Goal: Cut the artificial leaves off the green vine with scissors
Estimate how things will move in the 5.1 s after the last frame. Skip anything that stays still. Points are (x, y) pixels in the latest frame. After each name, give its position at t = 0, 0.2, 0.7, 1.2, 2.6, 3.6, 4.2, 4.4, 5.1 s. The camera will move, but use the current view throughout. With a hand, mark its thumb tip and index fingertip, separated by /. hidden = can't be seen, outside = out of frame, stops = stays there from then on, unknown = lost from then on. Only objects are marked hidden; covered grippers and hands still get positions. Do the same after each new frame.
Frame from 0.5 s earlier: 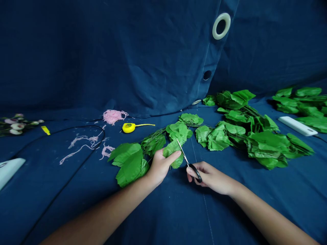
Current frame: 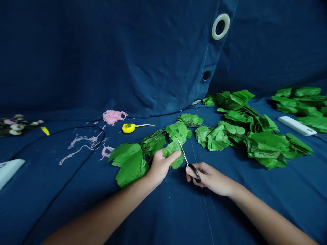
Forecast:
left hand: (180, 152)/(179, 150) (180, 152)/(179, 150) (181, 153)/(178, 154) (182, 153)/(179, 154) (181, 152)/(179, 153) (180, 153)/(178, 156) stops

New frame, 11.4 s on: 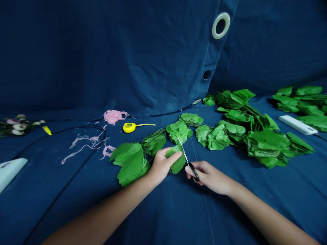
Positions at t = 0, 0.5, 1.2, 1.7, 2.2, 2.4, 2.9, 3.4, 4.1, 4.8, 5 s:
left hand: (182, 153)/(180, 155) (182, 153)/(180, 156) (182, 153)/(180, 154) (181, 150)/(178, 156) (181, 153)/(179, 159) (180, 153)/(178, 160) stops

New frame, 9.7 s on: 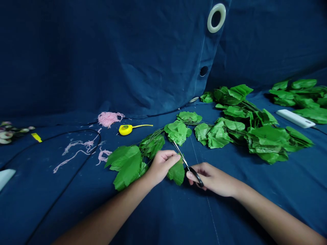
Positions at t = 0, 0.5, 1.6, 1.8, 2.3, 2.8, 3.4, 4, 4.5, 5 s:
black-handled scissors: (188, 167) (189, 167) (188, 167) (188, 167) (188, 167) (188, 166) (187, 166) (192, 158) (199, 152) (201, 147)
single green artificial leaf: (176, 170) (176, 169) (176, 171) (176, 171) (176, 171) (176, 171) (176, 172) (178, 165) (181, 161) (188, 157)
left hand: (182, 155)/(181, 165) (181, 155)/(177, 162) (182, 157)/(178, 165) (182, 158)/(178, 165) (182, 157)/(178, 165) (182, 158)/(177, 165) (182, 157)/(178, 165) (182, 152)/(180, 153) (186, 160)/(188, 151) (185, 157)/(180, 160)
right hand: (187, 177)/(192, 186) (187, 175)/(191, 185) (187, 178)/(192, 187) (187, 178)/(192, 187) (187, 179)/(193, 187) (187, 177)/(192, 186) (186, 179)/(193, 187) (186, 168)/(199, 170) (190, 164)/(199, 168) (192, 157)/(196, 165)

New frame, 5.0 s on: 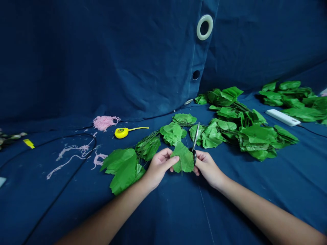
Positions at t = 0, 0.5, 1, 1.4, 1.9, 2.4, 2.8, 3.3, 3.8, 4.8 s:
black-handled scissors: (194, 148) (193, 150) (193, 151) (187, 156) (184, 163) stops
single green artificial leaf: (182, 158) (179, 159) (179, 160) (166, 145) (164, 150) stops
left hand: (179, 157)/(174, 161) (183, 166)/(179, 170) (183, 166)/(180, 172) (170, 148)/(170, 157) (174, 152)/(174, 158) (173, 151)/(175, 156) (174, 152)/(176, 157) stops
right hand: (186, 157)/(190, 165) (185, 160)/(195, 164) (185, 160)/(197, 164) (185, 161)/(184, 174) (183, 169)/(186, 181) (183, 171)/(186, 183) (182, 172)/(185, 183) stops

